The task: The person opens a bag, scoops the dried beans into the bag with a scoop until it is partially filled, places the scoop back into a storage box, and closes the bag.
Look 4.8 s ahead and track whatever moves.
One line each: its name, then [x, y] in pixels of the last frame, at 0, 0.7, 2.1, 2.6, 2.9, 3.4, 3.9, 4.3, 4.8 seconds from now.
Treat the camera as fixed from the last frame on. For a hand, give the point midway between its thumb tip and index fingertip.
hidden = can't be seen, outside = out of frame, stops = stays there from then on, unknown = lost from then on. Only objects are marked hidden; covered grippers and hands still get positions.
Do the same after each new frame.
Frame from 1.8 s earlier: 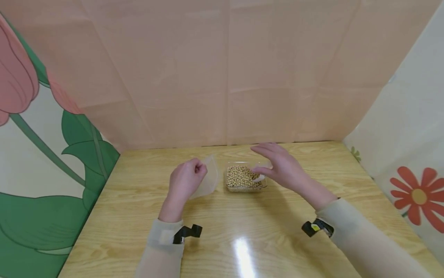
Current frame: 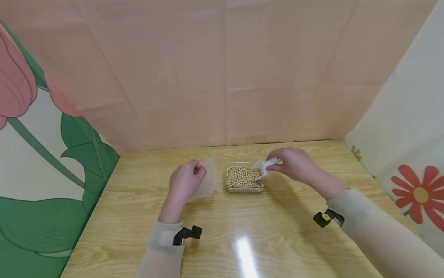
white plastic scoop: [264, 166] [268, 167] [258, 174] [257, 175] [258, 175] [258, 172] [258, 170] [255, 169] [243, 171]
right hand: [276, 166] [283, 165] [271, 176] [269, 177] [271, 177] [275, 173] [276, 170] [272, 170] [259, 171]

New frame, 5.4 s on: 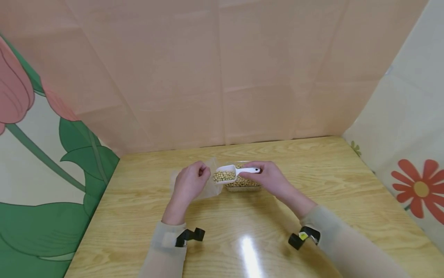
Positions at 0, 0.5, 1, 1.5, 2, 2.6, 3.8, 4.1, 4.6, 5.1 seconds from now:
white plastic scoop: [234, 173] [232, 172] [231, 173] [230, 173] [244, 167] [266, 165] [266, 165] [263, 165] [259, 169] [256, 170]
right hand: [248, 173] [246, 172] [246, 172] [246, 172] [261, 167] [283, 165] [279, 163] [276, 164] [272, 168] [268, 171]

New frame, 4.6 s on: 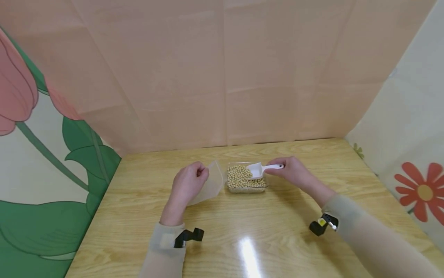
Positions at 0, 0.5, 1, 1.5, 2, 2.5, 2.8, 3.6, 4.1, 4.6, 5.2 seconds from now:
white plastic scoop: [261, 170] [258, 171] [260, 172] [261, 172] [259, 170] [247, 171] [239, 172] [236, 174] [234, 174] [233, 173] [248, 167]
right hand: [274, 169] [270, 172] [274, 173] [276, 173] [277, 170] [265, 171] [256, 172] [250, 174] [249, 174] [248, 173] [264, 169]

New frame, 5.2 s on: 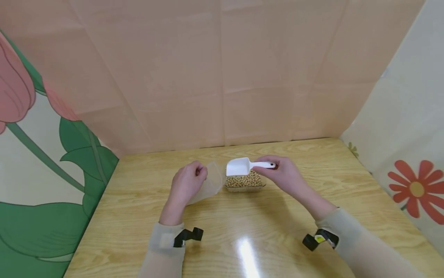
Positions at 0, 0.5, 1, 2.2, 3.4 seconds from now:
white plastic scoop: [246, 166] [259, 170] [264, 170] [263, 172] [255, 175]
right hand: [262, 167] [274, 171] [279, 171] [277, 171] [268, 177]

